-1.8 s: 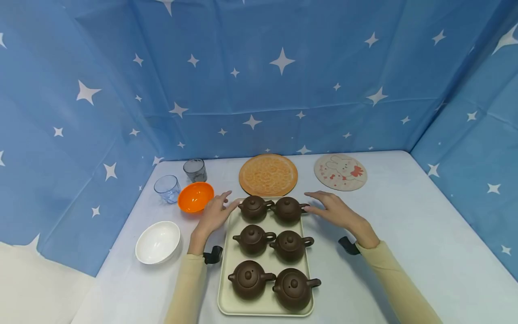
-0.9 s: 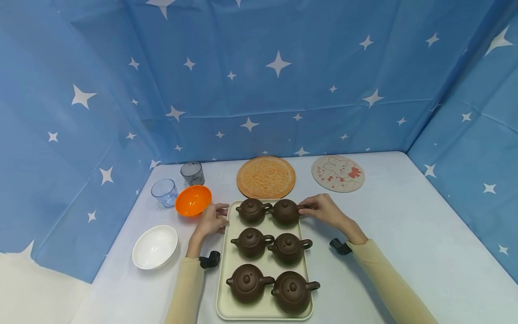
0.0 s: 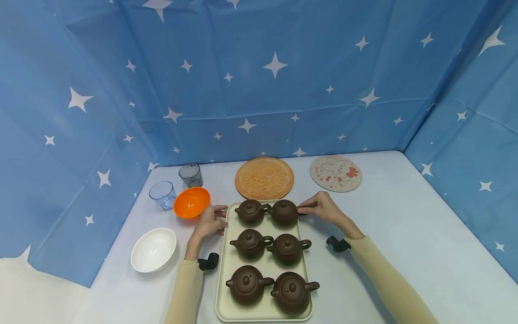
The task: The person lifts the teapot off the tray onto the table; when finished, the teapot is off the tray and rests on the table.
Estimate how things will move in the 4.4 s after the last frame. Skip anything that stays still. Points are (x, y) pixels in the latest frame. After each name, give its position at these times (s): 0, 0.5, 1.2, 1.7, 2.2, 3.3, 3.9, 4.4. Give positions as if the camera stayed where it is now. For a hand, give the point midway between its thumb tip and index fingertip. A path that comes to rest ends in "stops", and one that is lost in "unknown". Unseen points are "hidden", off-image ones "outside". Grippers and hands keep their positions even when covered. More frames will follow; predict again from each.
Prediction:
brown clay teapot: (284, 212) (304, 201) (360, 197) (367, 201) stops
right hand: (302, 211) (325, 200) (381, 196) (388, 201) (388, 197) (275, 196) (265, 207) (265, 209)

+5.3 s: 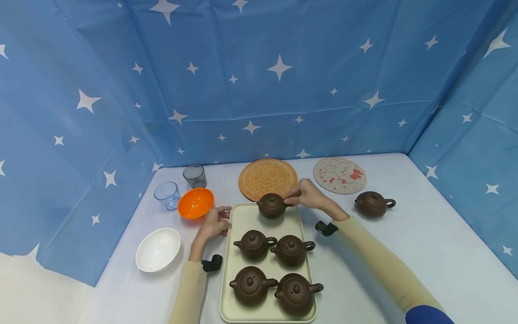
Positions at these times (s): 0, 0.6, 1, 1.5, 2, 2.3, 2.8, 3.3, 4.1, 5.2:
brown clay teapot: (272, 206) (309, 200) (313, 203) stops
brown clay teapot: (290, 250) (290, 250) (290, 250) (290, 250) (290, 250) (290, 250) (290, 250) (290, 250) (291, 250) (351, 235)
right hand: (288, 201) (327, 197) (331, 199) (331, 201) (330, 197) (325, 193) (313, 225) (308, 247) (309, 248) (372, 234)

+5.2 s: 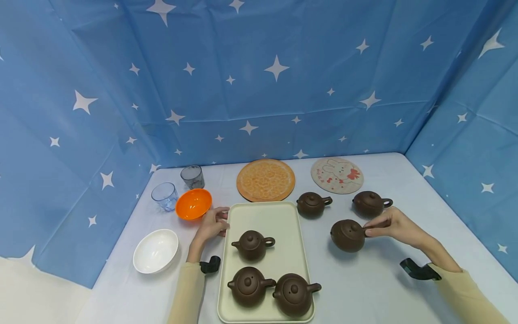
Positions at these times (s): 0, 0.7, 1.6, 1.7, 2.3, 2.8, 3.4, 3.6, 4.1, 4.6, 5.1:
brown clay teapot: (348, 235) (379, 234) stops
right hand: (370, 233) (403, 234) (403, 235) (402, 234) (373, 217) (317, 226) (281, 232) (275, 236) (268, 244) stops

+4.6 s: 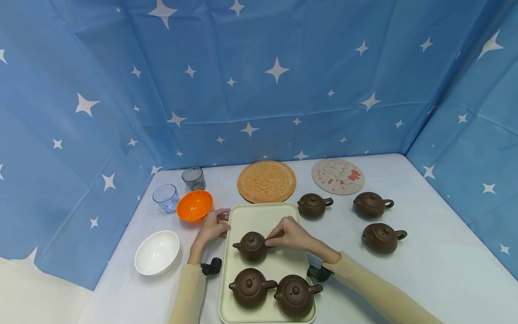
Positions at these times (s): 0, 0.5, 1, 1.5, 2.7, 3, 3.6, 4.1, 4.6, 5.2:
brown clay teapot: (253, 246) (256, 245) (279, 237) (311, 231) (318, 234) stops
right hand: (269, 245) (271, 243) (297, 234) (331, 228) (339, 232) (338, 232) (339, 221) (322, 260) (316, 286) (315, 292)

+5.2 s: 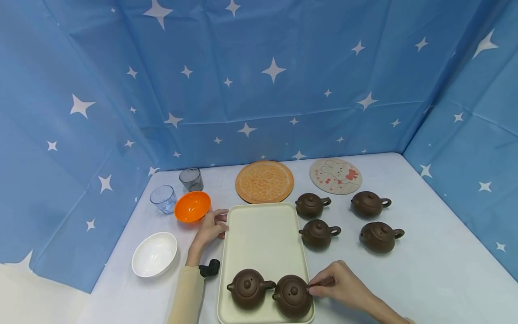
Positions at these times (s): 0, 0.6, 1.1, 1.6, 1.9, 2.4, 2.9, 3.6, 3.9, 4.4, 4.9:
brown clay teapot: (292, 295) (301, 290) (342, 276) (382, 277) (395, 277) (400, 278) stops
right hand: (313, 292) (323, 284) (363, 268) (407, 270) (420, 272) (425, 275) (424, 275) (419, 261) (400, 250) (323, 262) (287, 278)

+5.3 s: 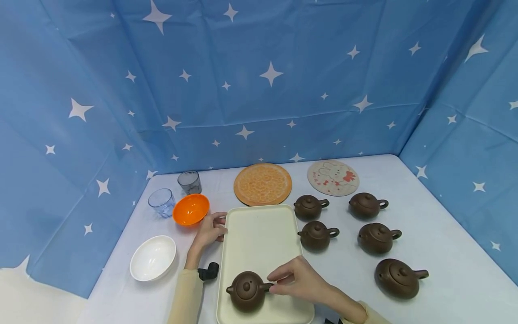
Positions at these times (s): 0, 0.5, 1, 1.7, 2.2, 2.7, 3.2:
brown clay teapot: (248, 291) (248, 291) (247, 290) (258, 286) (294, 278) (327, 280) (328, 280)
right hand: (272, 287) (267, 291) (267, 290) (278, 281) (316, 273) (350, 275) (350, 276)

